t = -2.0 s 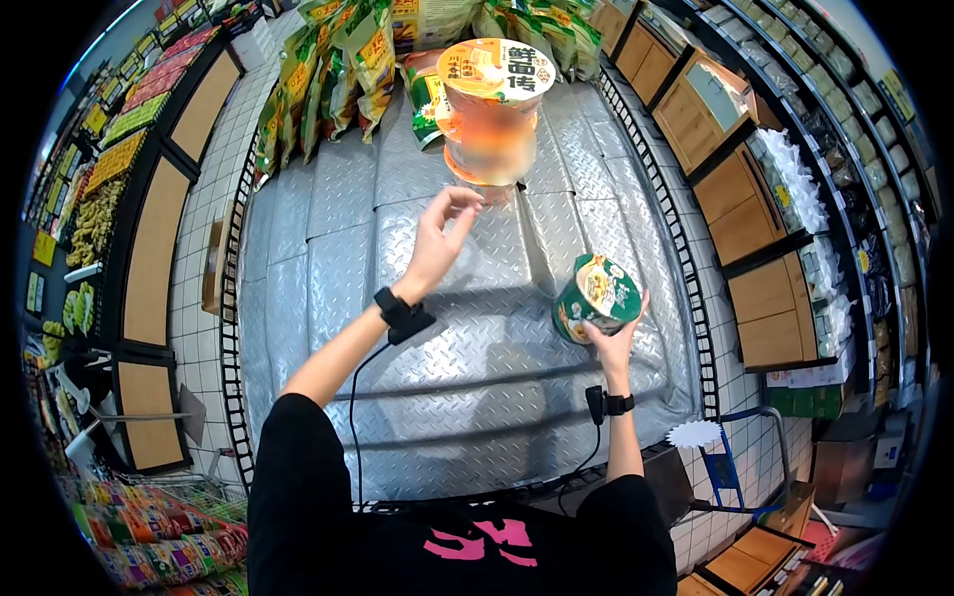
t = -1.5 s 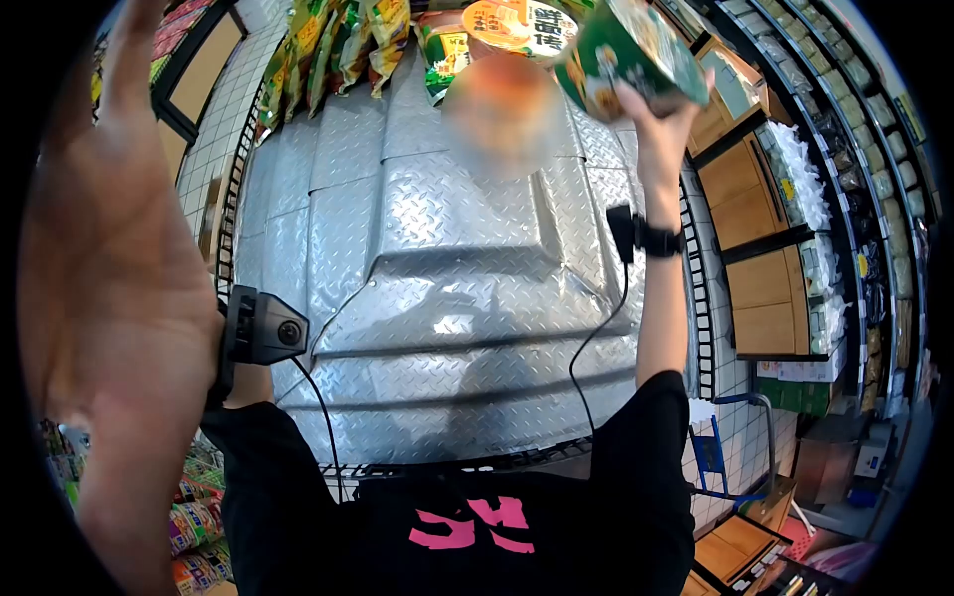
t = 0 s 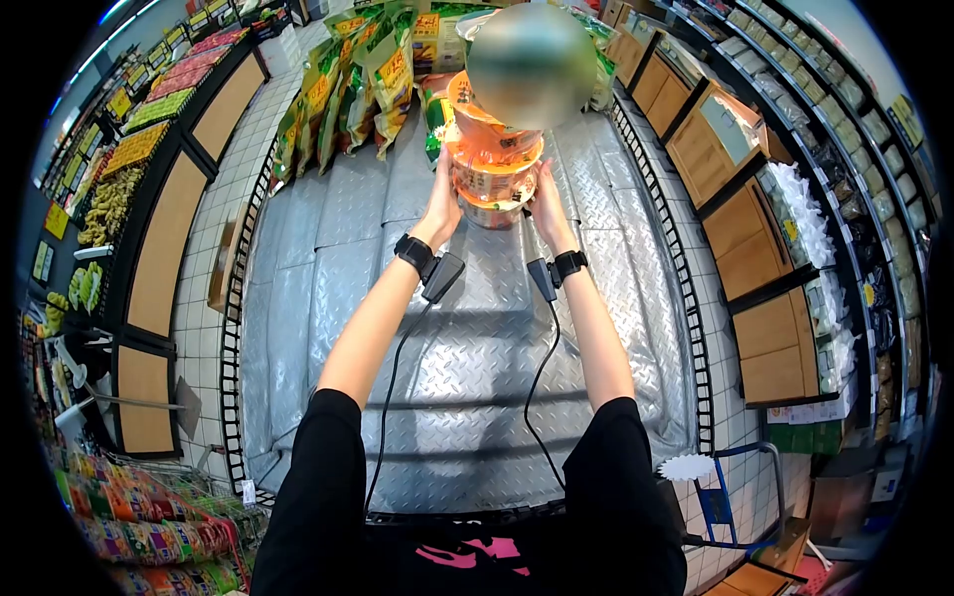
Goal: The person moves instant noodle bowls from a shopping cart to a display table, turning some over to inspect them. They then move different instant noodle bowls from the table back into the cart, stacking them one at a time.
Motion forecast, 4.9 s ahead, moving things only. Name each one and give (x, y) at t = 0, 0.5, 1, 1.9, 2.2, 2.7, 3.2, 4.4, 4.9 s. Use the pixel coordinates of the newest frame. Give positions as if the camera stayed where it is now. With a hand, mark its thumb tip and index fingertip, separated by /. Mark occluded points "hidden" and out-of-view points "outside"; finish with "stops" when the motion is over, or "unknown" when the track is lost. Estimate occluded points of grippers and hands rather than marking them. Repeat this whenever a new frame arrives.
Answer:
green instant noodle bowl: (528, 63) (499, 43) (344, 96) (145, 448) (169, 479) (205, 474) (223, 475) (244, 482) (238, 501)
orange instant noodle bowl: (492, 119) (487, 121) (342, 183) (183, 478) (204, 505) (237, 497) (255, 497) (276, 504) (274, 506)
stack of orange instant noodle bowls: (495, 182) (487, 188) (379, 249) (226, 494) (242, 518) (271, 515) (286, 515) (304, 522) (301, 530)
left hand: (445, 142)/(460, 143) (434, 147)/(452, 143) (304, 218)/(335, 194) (176, 487)/(191, 454) (194, 509)/(207, 481) (220, 514)/(235, 486) (240, 511)/(251, 488) (255, 527)/(260, 503) (254, 526)/(256, 505)
right hand: (549, 157)/(526, 153) (538, 154)/(519, 141) (433, 196)/(418, 177) (230, 471)/(231, 438) (245, 500)/(243, 472) (279, 497)/(281, 466) (289, 495)/(286, 467) (305, 490)/(297, 469) (301, 530)/(273, 486)

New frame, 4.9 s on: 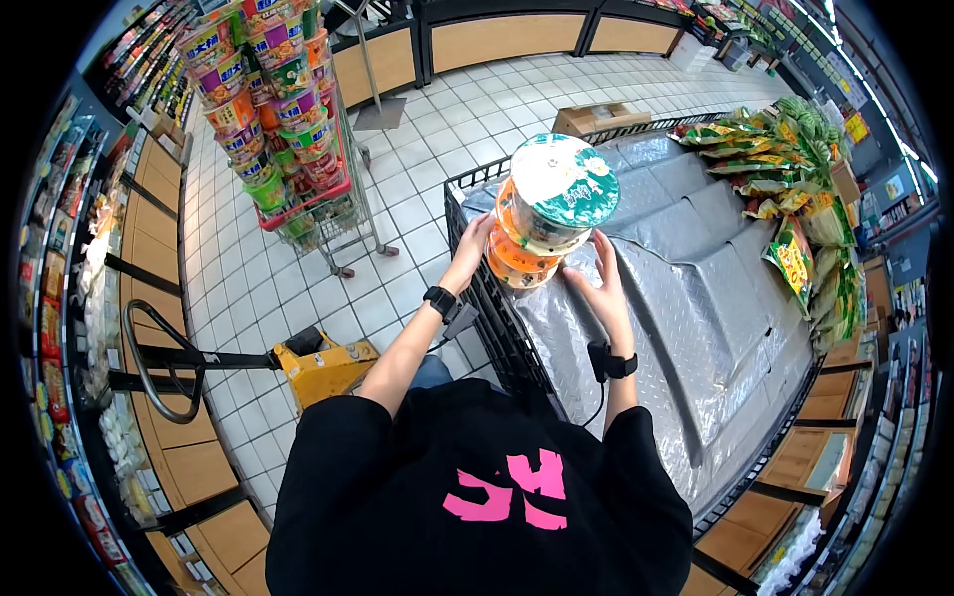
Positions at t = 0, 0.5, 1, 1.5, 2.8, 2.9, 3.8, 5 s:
green instant noodle bowl: (559, 194) (564, 194) (533, 177) (376, 158) (193, 219) (186, 216) (144, 163) (159, 92)
left hand: (489, 212)/(495, 209) (504, 198)/(503, 176) (464, 195)/(466, 170) (308, 193)/(322, 168) (181, 249)/(191, 250) (174, 246)/(189, 243) (129, 182)/(138, 185) (141, 108)/(152, 106)
right hand: (569, 267)/(597, 229) (556, 243)/(597, 201) (522, 233)/(560, 189) (374, 217)/(403, 166) (215, 214)/(205, 189) (211, 206)/(200, 185) (161, 180)/(166, 151) (159, 111)/(175, 87)

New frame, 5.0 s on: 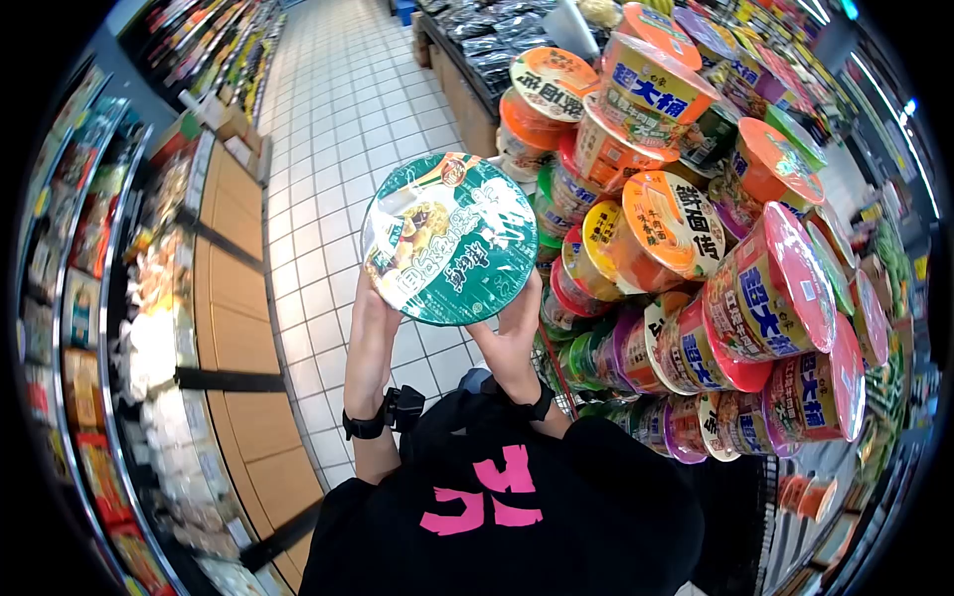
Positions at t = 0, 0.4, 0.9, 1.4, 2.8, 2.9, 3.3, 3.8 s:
green instant noodle bowl: (450, 238) (556, 200) (652, 187) (694, 195) stops
left hand: (365, 285)/(376, 247) (484, 222)/(482, 188) (579, 187)/(584, 137) (611, 196)/(638, 162) (593, 186)/(632, 176) (580, 179)/(614, 176) (535, 231)/(570, 248) (534, 385)/(564, 411)
right hand: (454, 311)/(514, 244) (536, 281)/(593, 242) (610, 262)/(686, 257) (635, 251)/(711, 268) (662, 250)/(717, 263) (668, 294)/(716, 298) (496, 586)/(568, 555) outside

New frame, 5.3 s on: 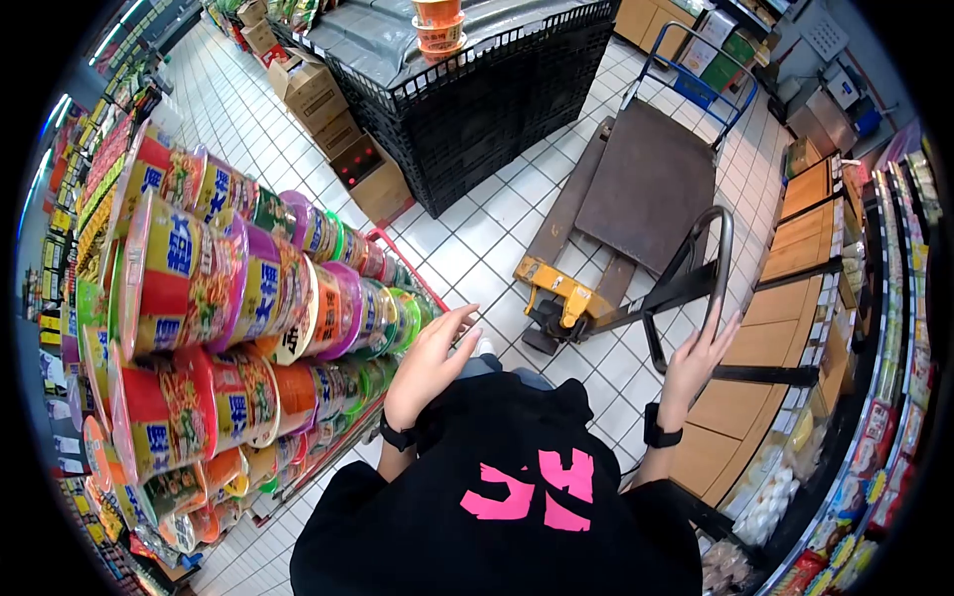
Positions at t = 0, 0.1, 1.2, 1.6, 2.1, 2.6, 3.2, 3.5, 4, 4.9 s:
orange instant noodle bowl: (437, 7) (437, 7) (437, 7) (437, 7) (437, 7) (437, 7) (439, 5) outside outside (466, 45)
left hand: (477, 333)/(475, 306) (474, 321)/(469, 294) (478, 182)/(467, 178) (468, 143)/(460, 140) (431, 71)/(426, 68) (416, 24)/(408, 19) (424, 25)/(410, 13) (427, 15)/(409, 0) (430, 19)/(407, 4) (450, 69)/(413, 48)
right hand: (700, 328)/(719, 296) (701, 327)/(718, 294) (585, 133)/(600, 130) (578, 136)/(590, 136) (506, 77)/(512, 74) (453, 18)/outside (439, 13)/outside (439, 8)/outside (447, 13)/outside (480, 78)/(482, 49)

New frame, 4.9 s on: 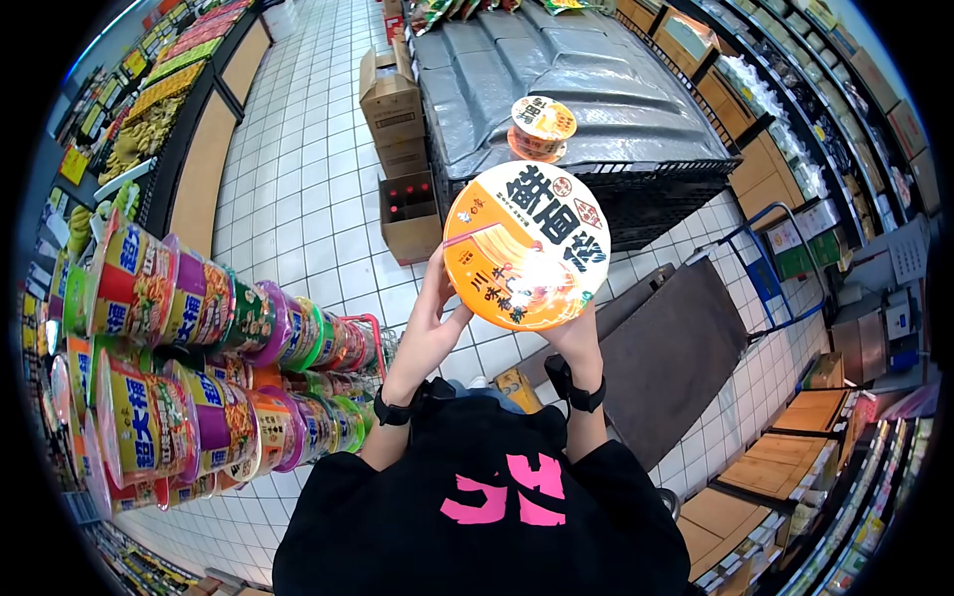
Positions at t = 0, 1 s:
orange instant noodle bowl: (526, 247) (302, 497)
left hand: (478, 299)/(451, 235) (279, 568)/(221, 538)
right hand: (514, 310)/(545, 258) (407, 456)/(355, 456)

